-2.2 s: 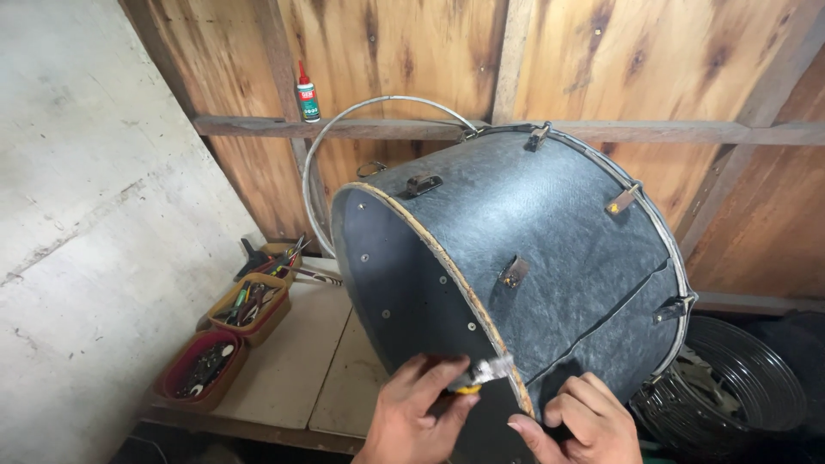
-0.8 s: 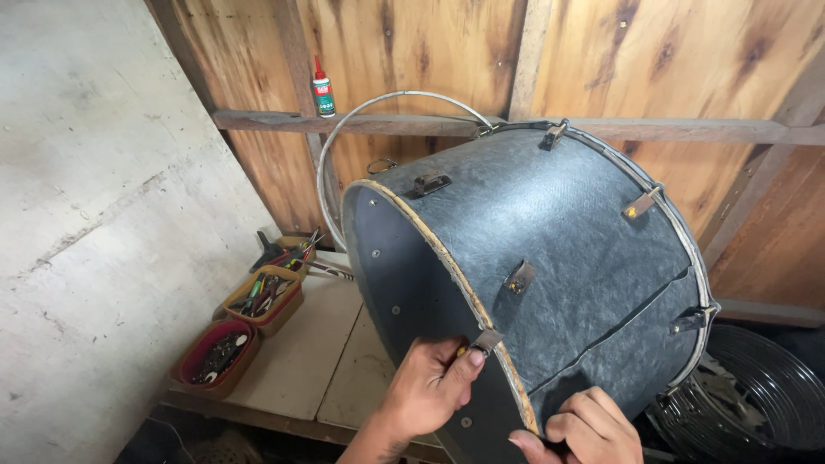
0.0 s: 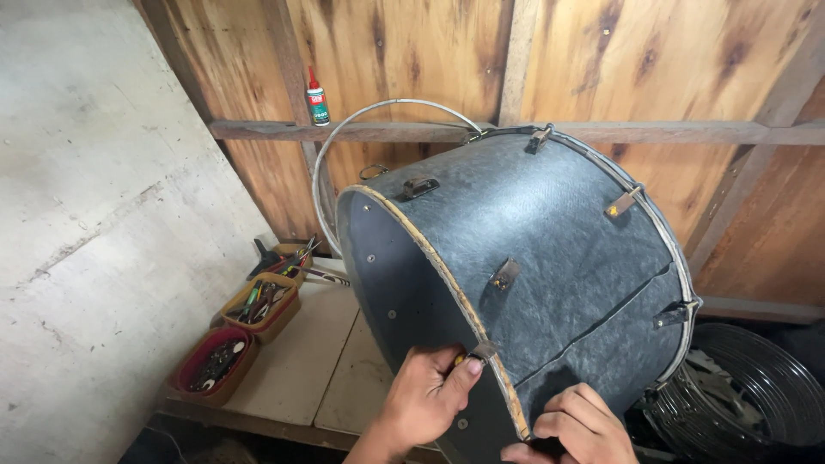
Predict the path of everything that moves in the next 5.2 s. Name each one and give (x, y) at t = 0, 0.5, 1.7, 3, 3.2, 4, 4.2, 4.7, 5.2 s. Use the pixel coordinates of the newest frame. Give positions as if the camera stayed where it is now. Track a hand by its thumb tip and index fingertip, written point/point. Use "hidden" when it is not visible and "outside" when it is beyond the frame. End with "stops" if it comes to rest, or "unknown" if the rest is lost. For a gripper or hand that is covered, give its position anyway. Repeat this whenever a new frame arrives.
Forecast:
yellow utility knife: (460, 363) (454, 357) (464, 389) (409, 285) (386, 299) (473, 292) (486, 300) (500, 323) (499, 322)
left hand: (477, 361)/(455, 392) (469, 356)/(431, 387) (482, 389)/(452, 420) (412, 270)/(415, 282) (387, 277)/(385, 263) (504, 301)/(493, 286) (519, 307)/(502, 286) (524, 324)/(517, 294) (522, 326)/(509, 287)
right hand: (496, 440)/(538, 439) (495, 443)/(539, 444) (543, 434)/(545, 427) (503, 433)/(539, 425) (582, 401)/(574, 402) (596, 422)/(634, 384) (568, 349)/(587, 313) (531, 314)/(541, 290) (527, 308)/(569, 319)

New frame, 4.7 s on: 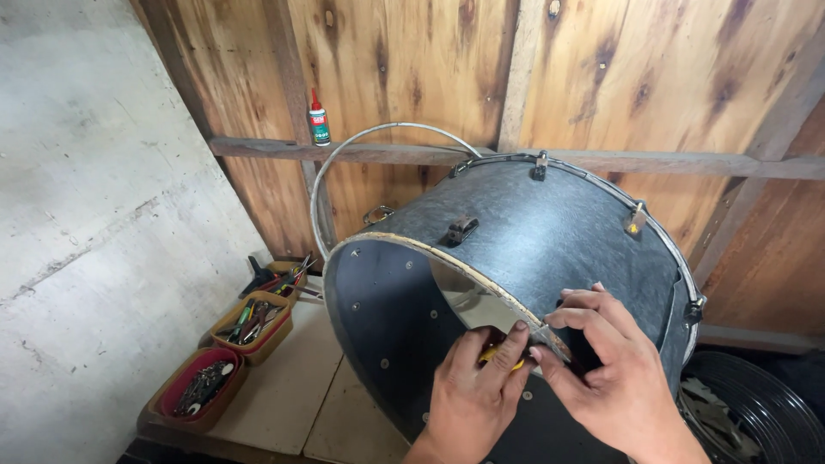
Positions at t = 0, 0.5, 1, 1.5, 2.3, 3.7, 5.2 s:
yellow utility knife: (505, 357) (505, 357) (501, 355) (451, 342) (476, 336) (435, 320) (433, 282)
left hand: (529, 359)/(523, 328) (529, 362)/(515, 321) (523, 357)/(506, 317) (467, 340)/(441, 313) (493, 336)/(485, 299) (442, 316)/(438, 299) (450, 271)/(435, 290)
right hand: (537, 350)/(548, 325) (534, 342)/(577, 356) (524, 335)/(583, 359) (507, 342)/(556, 344) (504, 327)/(550, 334) (488, 322)/(546, 339) (526, 346)/(521, 299)

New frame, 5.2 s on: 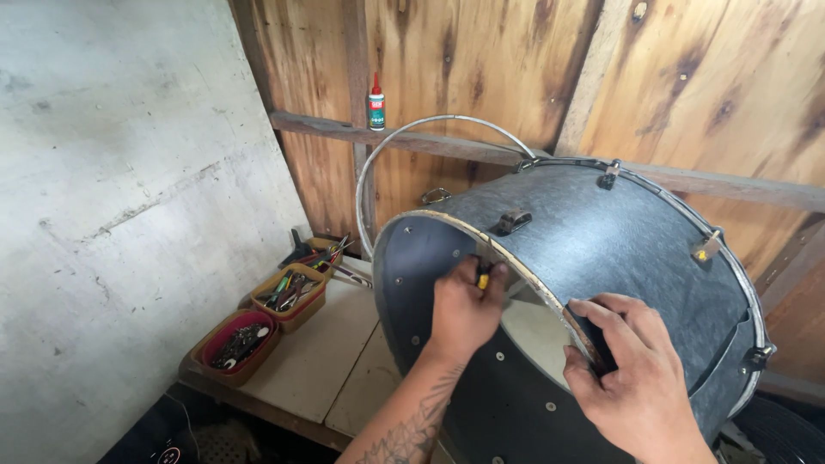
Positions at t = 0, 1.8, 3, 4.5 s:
large dark blue drum: (565, 325) (549, 351) (545, 382) (551, 408)
yellow utility knife: (482, 277) hidden (305, 463) (343, 380)
right hand: (574, 353)/(576, 306) outside/(603, 441) (761, 389)/(817, 386) outside

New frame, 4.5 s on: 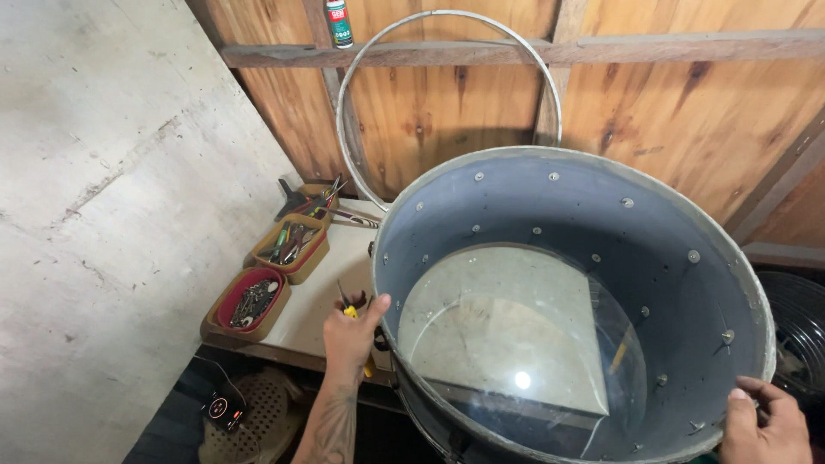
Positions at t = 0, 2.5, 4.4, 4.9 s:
left hand: (386, 297)/(363, 298) outside/(486, 457) unknown
right hand: (735, 390)/(741, 381) outside/(563, 437) (496, 459)/(516, 445) (494, 453)/(520, 449)

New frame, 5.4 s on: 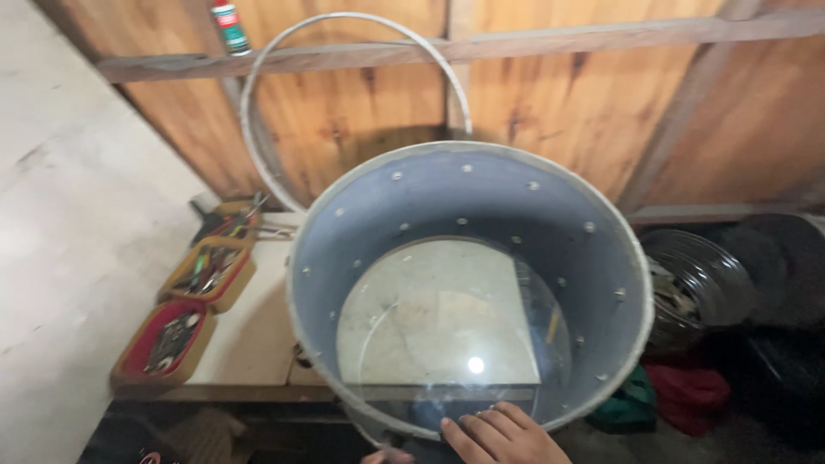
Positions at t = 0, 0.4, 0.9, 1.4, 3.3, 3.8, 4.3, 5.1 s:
large dark blue drum: (468, 299) (464, 292) (460, 283) (460, 283) (478, 264) (476, 265) (472, 273) (477, 245)
yellow utility knife: hidden hidden (513, 362) (591, 338) hidden hidden (346, 366) (568, 236)
right hand: (456, 457)/(446, 421) (600, 429)/(600, 381) (631, 382)/(641, 333) (607, 409)/(634, 359) (629, 237)/(620, 214) (619, 242)/(618, 220) (622, 244)/(621, 227) (616, 248)/(611, 241)

